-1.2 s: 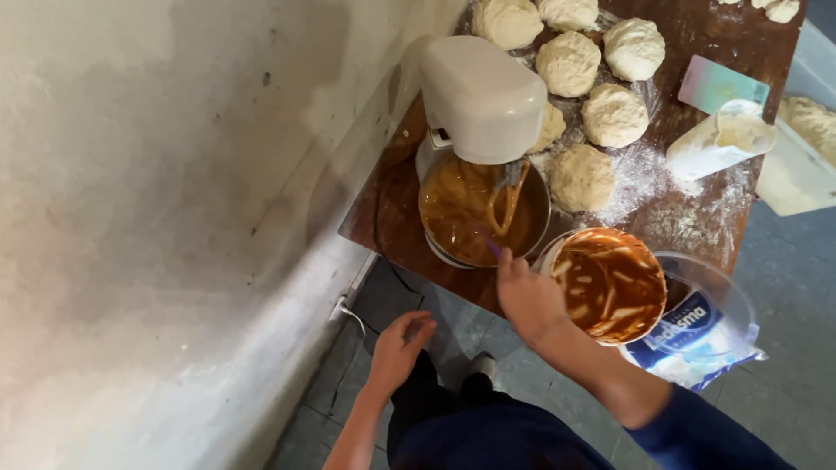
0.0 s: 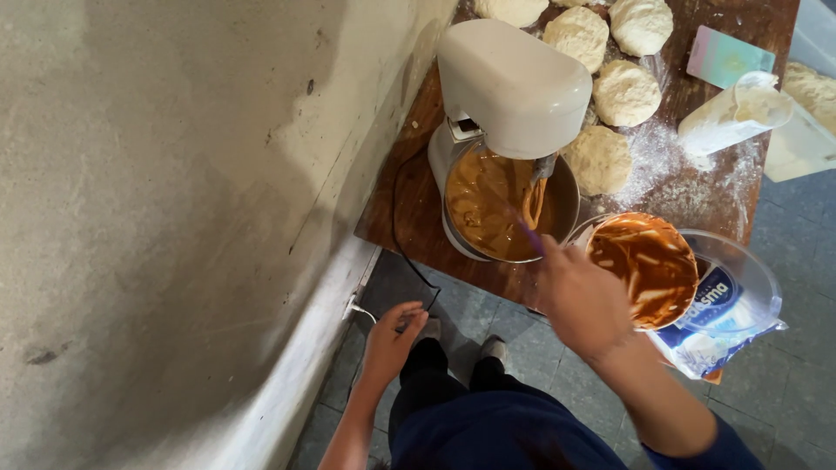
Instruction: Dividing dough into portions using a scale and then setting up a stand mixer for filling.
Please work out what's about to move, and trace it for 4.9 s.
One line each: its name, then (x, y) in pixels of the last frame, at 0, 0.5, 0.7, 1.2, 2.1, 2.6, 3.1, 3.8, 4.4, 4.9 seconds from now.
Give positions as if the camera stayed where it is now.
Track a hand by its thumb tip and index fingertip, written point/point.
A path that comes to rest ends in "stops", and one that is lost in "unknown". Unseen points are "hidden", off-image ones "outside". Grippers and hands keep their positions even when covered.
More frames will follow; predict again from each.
purple spatula: (524, 228) (506, 240) (504, 257) (572, 282) (544, 263) (562, 286) (580, 308) (731, 340) (734, 297) (707, 267)
left hand: (423, 315)/(421, 305) (423, 318)/(418, 306) (424, 317)/(420, 306) (435, 313)/(430, 303) (450, 319)/(444, 309) unknown
right hand: (536, 269)/(546, 236) (527, 280)/(529, 255) (545, 309)/(537, 272) (607, 339)/(596, 318) (544, 330)/(555, 296) unknown

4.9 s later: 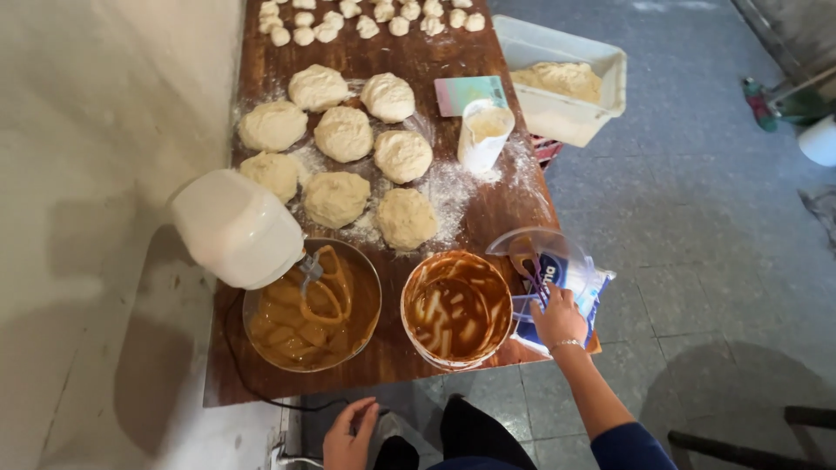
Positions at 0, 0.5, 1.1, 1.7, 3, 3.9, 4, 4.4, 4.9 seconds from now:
purple spatula: (533, 274) hidden hidden hidden (473, 297) stops
flat mixer beater paddle: (323, 287) (323, 287) (305, 314) (305, 313) (276, 338) (247, 345) (245, 347) (251, 346) (253, 344)
left hand: (373, 406)/(372, 406) (364, 426)/(365, 422) outside (302, 450)/(303, 441) (306, 345)/(314, 351) (268, 363)/(282, 370) (266, 362)/(280, 368) (266, 361)/(281, 370) (242, 350)/(260, 365)
right hand: (534, 304)/(551, 286) (465, 272)/(471, 252) (329, 275)/(324, 266) (338, 276)/(342, 267) (330, 313)/(309, 303) (333, 380)/(342, 328) (340, 399)/(348, 336) (374, 280)/(334, 273) (397, 263)/(340, 310)

